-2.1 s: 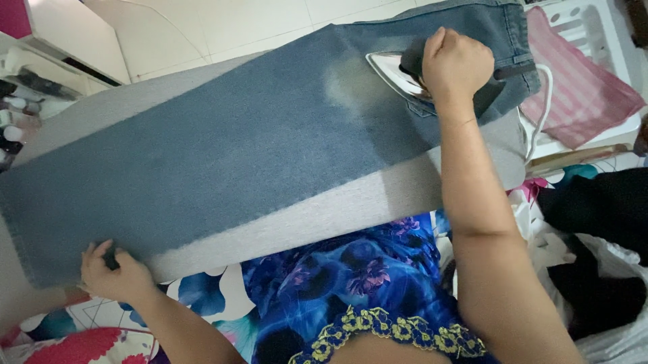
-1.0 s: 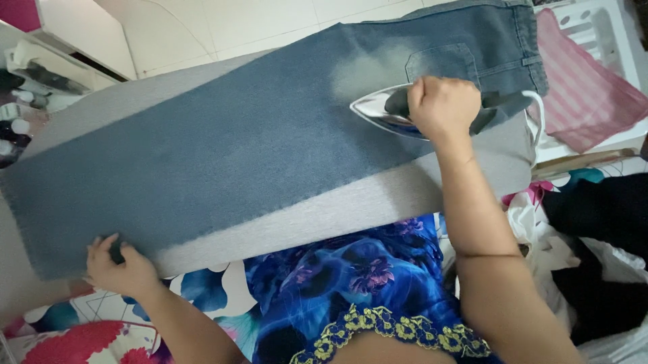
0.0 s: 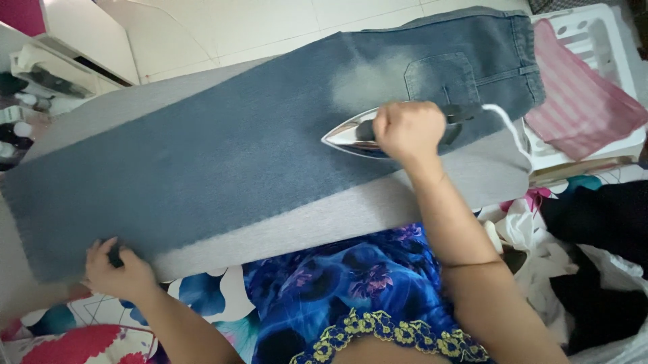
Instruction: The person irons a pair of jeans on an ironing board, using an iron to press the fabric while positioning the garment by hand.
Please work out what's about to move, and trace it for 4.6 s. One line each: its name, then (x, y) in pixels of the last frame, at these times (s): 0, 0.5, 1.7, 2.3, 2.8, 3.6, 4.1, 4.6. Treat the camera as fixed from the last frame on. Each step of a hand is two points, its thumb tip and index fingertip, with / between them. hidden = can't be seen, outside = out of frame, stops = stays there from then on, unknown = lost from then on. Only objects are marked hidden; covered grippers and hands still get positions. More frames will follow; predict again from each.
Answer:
steam iron with white cord: (385, 131) (364, 141) (339, 142) (324, 112) (320, 97) (320, 90) (324, 88) (325, 87)
left hand: (123, 249)/(114, 238) (124, 250)/(116, 239) (125, 253)/(117, 240) (415, 260)/(445, 266) (409, 264)/(419, 248) (407, 286)/(412, 261) (411, 282)/(421, 251) (408, 271)/(416, 240)
right hand: (389, 109)/(392, 132) (357, 121)/(371, 136) (330, 119)/(344, 137) (313, 78)/(328, 100) (311, 60)/(322, 83) (309, 53)/(321, 74) stops

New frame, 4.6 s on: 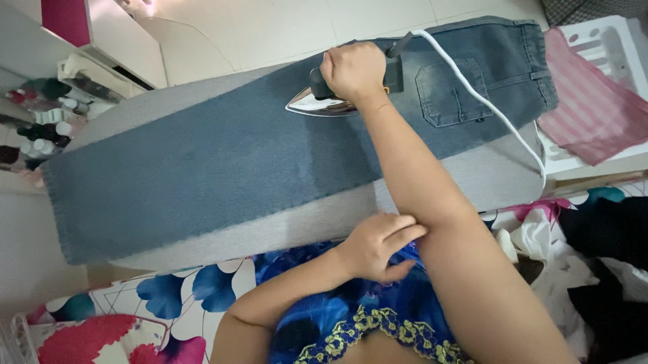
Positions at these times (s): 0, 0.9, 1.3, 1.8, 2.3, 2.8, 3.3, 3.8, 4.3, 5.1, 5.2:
steam iron with white cord: (342, 87) (346, 85) (346, 86) (347, 85) (348, 85) (347, 85) (348, 85) (348, 90) (363, 149) (353, 146) (355, 146)
left hand: (416, 259)/(425, 229) (415, 249)/(417, 240) (405, 237)/(417, 233) (400, 230)/(427, 223) (405, 234)/(424, 228) (391, 215)/(415, 199) (397, 218)/(422, 218) (388, 215)/(404, 218) (258, 203)/(270, 198) (256, 197)/(266, 189) (256, 197)/(266, 189)
right hand: (329, 54)/(339, 72) (333, 51)/(344, 68) (335, 51)/(346, 72) (333, 51)/(345, 68) (335, 52)/(346, 71) (335, 52)/(346, 71) (332, 49)/(344, 69) (330, 59)/(344, 72) (351, 131)/(363, 142) (341, 123)/(362, 145) (340, 128)/(361, 143)

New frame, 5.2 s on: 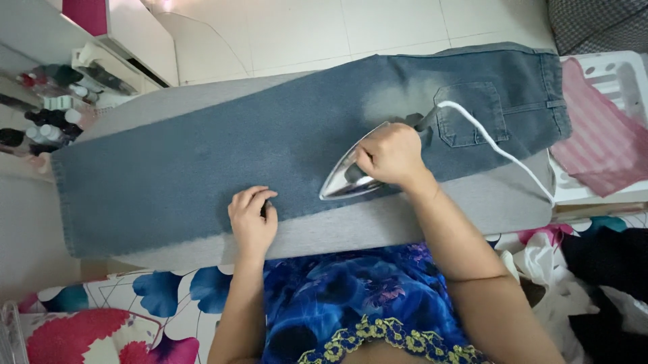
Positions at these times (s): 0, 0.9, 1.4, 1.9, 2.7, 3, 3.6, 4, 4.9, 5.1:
steam iron with white cord: (371, 162) (342, 167) (336, 136) (328, 108) (323, 99) (328, 97) (392, 103) (393, 133) (382, 161) (377, 166)
right hand: (357, 143)/(376, 160) (323, 154)/(341, 161) (321, 110)/(335, 124) (322, 73)/(331, 96) (306, 58)/(319, 79) (313, 49)/(324, 72) (385, 51)/(394, 82) (387, 96)/(396, 118) (364, 145)/(386, 159) (364, 149)/(384, 161)

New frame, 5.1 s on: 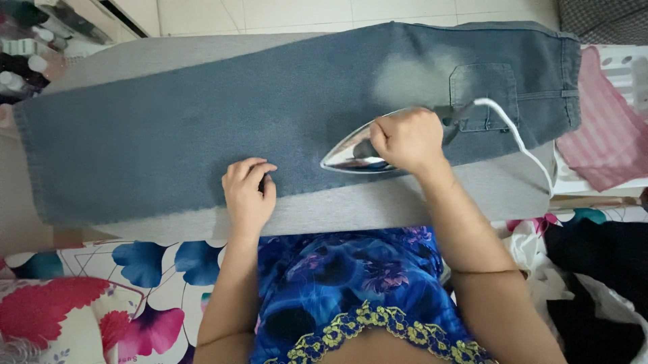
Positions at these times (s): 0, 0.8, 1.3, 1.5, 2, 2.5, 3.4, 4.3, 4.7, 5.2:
steam iron with white cord: (385, 145) (359, 135) (346, 115) (343, 115) (332, 115) (337, 145) (395, 145) (404, 154) (388, 158) (377, 180)
left hand: (265, 176)/(275, 171) (266, 176)/(275, 171) (266, 175)/(275, 171) (267, 176)/(276, 171) (266, 175)/(276, 168) (251, 179)/(267, 181) stops
right hand: (372, 125)/(391, 140) (345, 112)/(361, 129) (338, 80)/(349, 103) (327, 85)/(345, 103) (316, 81)/(336, 106) (320, 129)/(338, 142) (388, 121)/(401, 138) (391, 144)/(415, 159) (379, 140)/(394, 157) (365, 172)/(384, 185)

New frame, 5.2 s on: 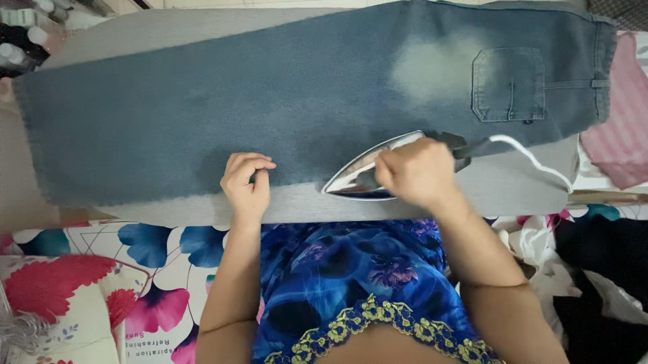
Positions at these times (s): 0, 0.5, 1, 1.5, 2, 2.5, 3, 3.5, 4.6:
steam iron with white cord: (391, 168) (368, 161) (344, 154) (323, 146) (299, 143) (276, 137) (250, 140) (267, 126) (365, 36)
left hand: (260, 164)/(275, 169) (259, 162)/(275, 168) (259, 162)/(274, 168) (244, 165)/(257, 174) (236, 164)/(245, 176) (172, 187)/(182, 178) (171, 192)/(184, 183) (173, 184)/(189, 179) (179, 183)/(193, 180)
right hand: (378, 159)/(397, 173) (351, 149)/(366, 159) (325, 138)/(338, 147) (301, 130)/(317, 140) (273, 130)/(290, 137) (244, 122)/(265, 127) (211, 129)/(236, 133) (236, 109)/(255, 121) outside

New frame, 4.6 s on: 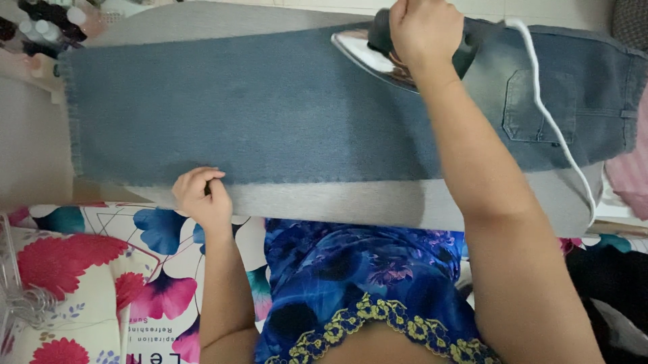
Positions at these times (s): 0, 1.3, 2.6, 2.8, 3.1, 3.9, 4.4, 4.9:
steam iron with white cord: (403, 53) (298, 63) (255, 48) (264, 52) (308, 91) (451, 112) (450, 50) hidden
right hand: outside/(414, 17) (280, 17)/(296, 43) outside/(246, 24) (232, 9)/(254, 28) (283, 53)/(303, 77) (452, 76)/(458, 102) outside/(462, 18) unknown

